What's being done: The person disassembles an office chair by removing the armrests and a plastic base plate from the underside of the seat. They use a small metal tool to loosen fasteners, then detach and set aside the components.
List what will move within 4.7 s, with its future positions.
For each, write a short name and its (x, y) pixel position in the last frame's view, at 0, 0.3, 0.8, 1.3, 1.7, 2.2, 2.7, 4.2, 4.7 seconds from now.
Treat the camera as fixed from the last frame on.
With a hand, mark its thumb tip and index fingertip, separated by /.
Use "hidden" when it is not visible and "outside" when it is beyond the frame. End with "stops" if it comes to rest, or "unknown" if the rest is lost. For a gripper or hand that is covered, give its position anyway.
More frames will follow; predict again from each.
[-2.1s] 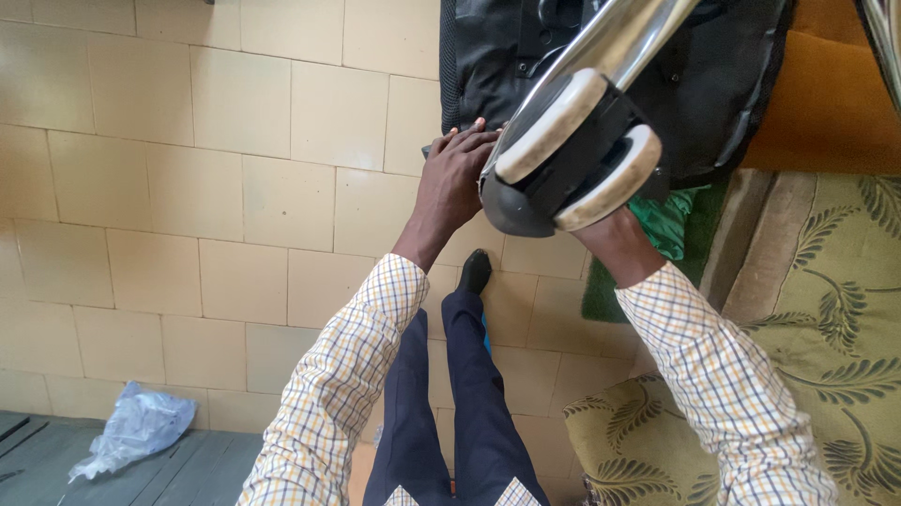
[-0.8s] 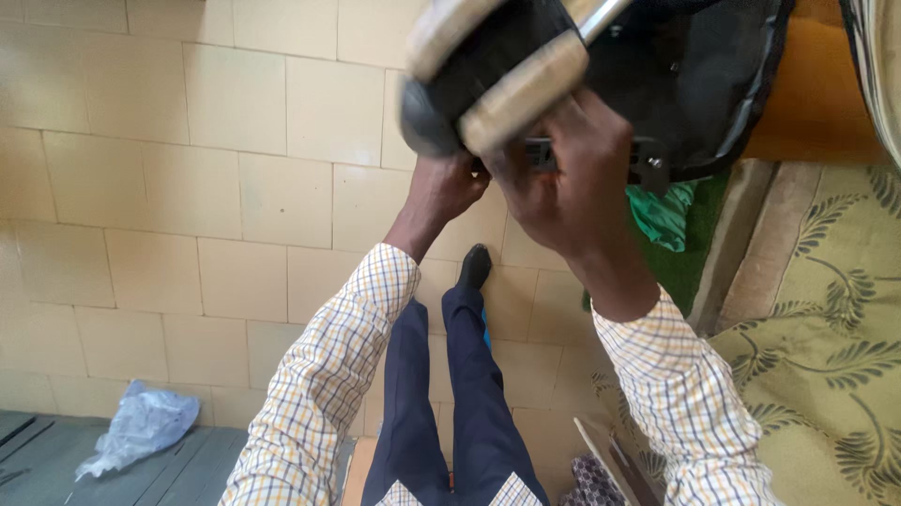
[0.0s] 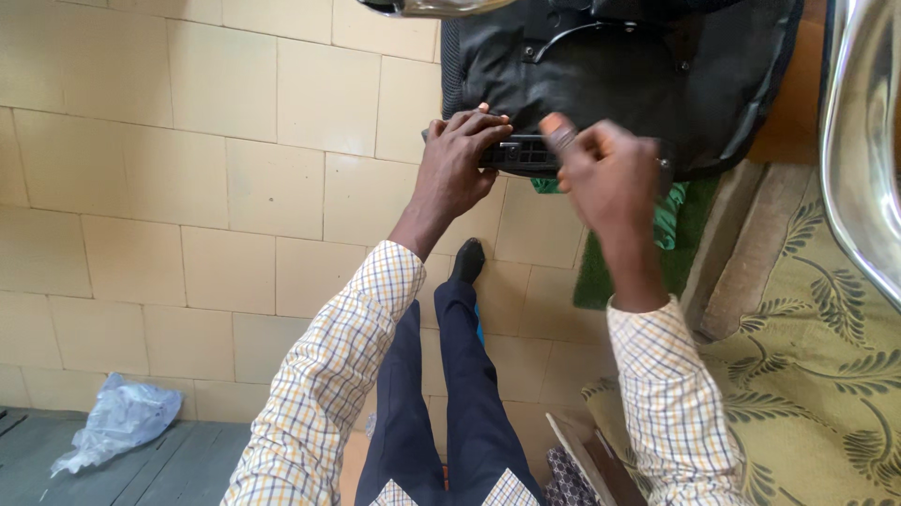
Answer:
black plastic armrest: (552, 155) (560, 155) (554, 160) (567, 160) (576, 154) stops
small metal hex key: hidden hidden (530, 153) (538, 143) (532, 147) (525, 153) (541, 155) (552, 172) (526, 151)
left hand: (487, 169)/(506, 130) (493, 174)/(509, 132) (499, 180)/(512, 134) stops
right hand: (547, 118)/(564, 157) (500, 142)/(522, 163) (562, 155)/(525, 142) (523, 141)/(539, 154) (547, 168)/(505, 159) (523, 163)/(526, 140) (524, 165)/(548, 159) (532, 165)/(548, 209) (542, 174)/(502, 147)

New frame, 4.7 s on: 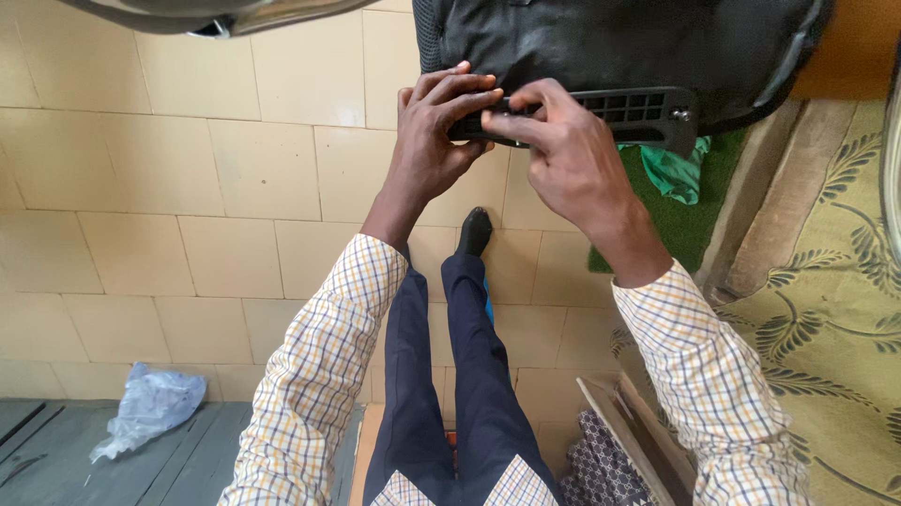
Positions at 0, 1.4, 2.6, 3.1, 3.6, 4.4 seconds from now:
left hand: (489, 148)/(499, 98) (492, 145)/(496, 97) (512, 137)/(502, 113) (510, 143)/(510, 111) (511, 142)/(509, 116) (512, 133)/(508, 112)
right hand: (534, 137)/(483, 109) (507, 133)/(475, 120) (555, 87)/(531, 79) (622, 29)/(637, 44) (611, 34)/(624, 21) (610, 29)/(621, 19)

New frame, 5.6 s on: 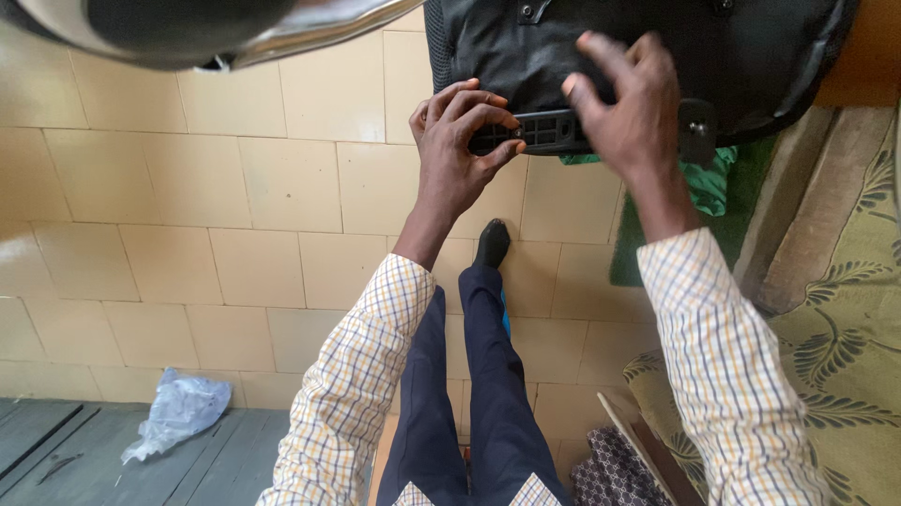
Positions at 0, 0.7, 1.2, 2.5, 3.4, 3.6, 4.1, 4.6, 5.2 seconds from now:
right hand: (577, 87)/(593, 41) (558, 174)/(534, 109) (556, 169)/(534, 116) (546, 164)/(529, 114) stops

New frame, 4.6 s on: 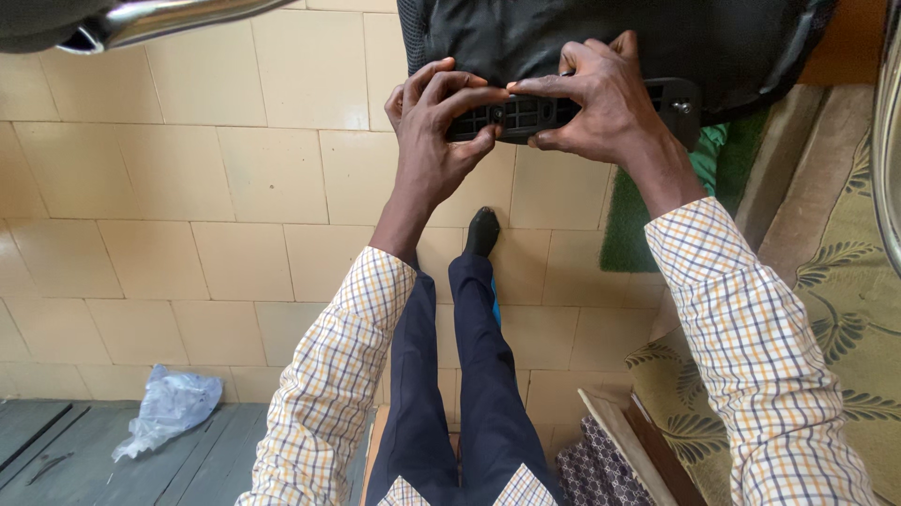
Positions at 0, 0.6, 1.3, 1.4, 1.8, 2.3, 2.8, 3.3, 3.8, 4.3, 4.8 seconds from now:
black plastic armrest: (563, 114) (563, 114) (567, 111) (569, 111) (568, 119) (572, 162) (568, 211) (568, 234) (564, 239) (560, 245) (559, 249)
small silver bolt: (497, 115) (500, 117) (507, 104) (507, 104) (507, 122) (516, 167) (540, 212) (544, 236) (542, 242) (538, 247) (534, 255)
left hand: (499, 133)/(498, 110) (512, 132)/(488, 113) (483, 148)/(498, 73) (482, 147)/(499, 72) (484, 156)/(498, 69) (495, 184)/(503, 73) (508, 170)/(501, 68) (477, 123)/(500, 60) (487, 118)/(496, 64) (460, 76)/(437, 44) (467, 103)/(454, 67)
right hand: (536, 148)/(518, 94) (532, 144)/(519, 95) (540, 149)/(525, 89) (543, 149)/(527, 92) (543, 149)/(528, 96) (550, 186)/(537, 139) (569, 235)/(562, 190) (567, 265)/(568, 219) (565, 268)/(564, 223) (563, 270)/(561, 227) (561, 279)/(556, 236)

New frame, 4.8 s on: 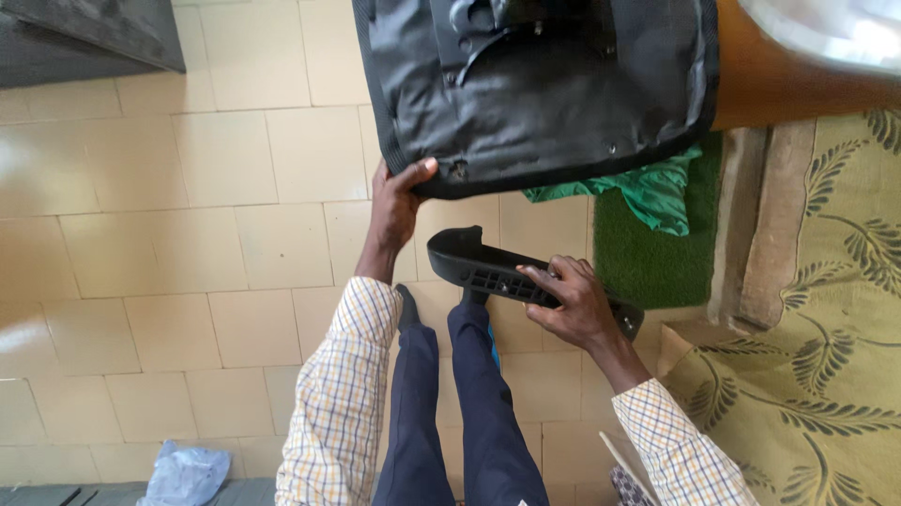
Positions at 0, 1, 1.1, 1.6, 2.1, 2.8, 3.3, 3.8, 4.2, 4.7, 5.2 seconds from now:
black plastic armrest: (527, 280) (525, 297) (522, 300) (495, 357) outside outside outside outside outside outside outside
small silver bolt: (503, 285) (500, 305) (497, 308) (465, 366) outside hidden hidden hidden hidden hidden hidden
left hand: (431, 164)/(421, 139) (426, 210)/(406, 183) (421, 210)/(398, 185) (350, 328)/(350, 292) outside/(322, 466) outside outside outside outside outside outside
right hand: (532, 307)/(522, 268) (533, 324)/(523, 282) (531, 326)/(519, 285) (511, 384)/(498, 339) outside outside outside outside outside outside outside

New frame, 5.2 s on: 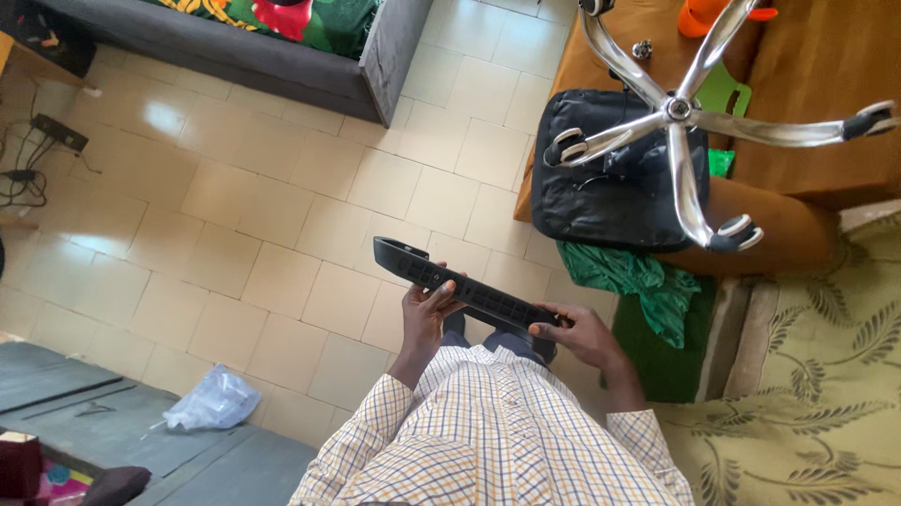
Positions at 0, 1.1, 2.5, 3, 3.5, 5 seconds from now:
black plastic armrest: (467, 292) (490, 273) (308, 203) (325, 101) (339, 79) (284, 91)
left hand: (449, 283)/(443, 266) (462, 270)/(448, 258) (263, 204)/(272, 199) (286, 98)/(293, 98) (302, 66)/(309, 71) (254, 74)/(263, 83)
right hand: (532, 333)/(536, 310) (569, 279)/(562, 274) (379, 193)/(381, 189) (401, 99)/(400, 97) (408, 96)/(414, 100) (355, 109)/(364, 114)

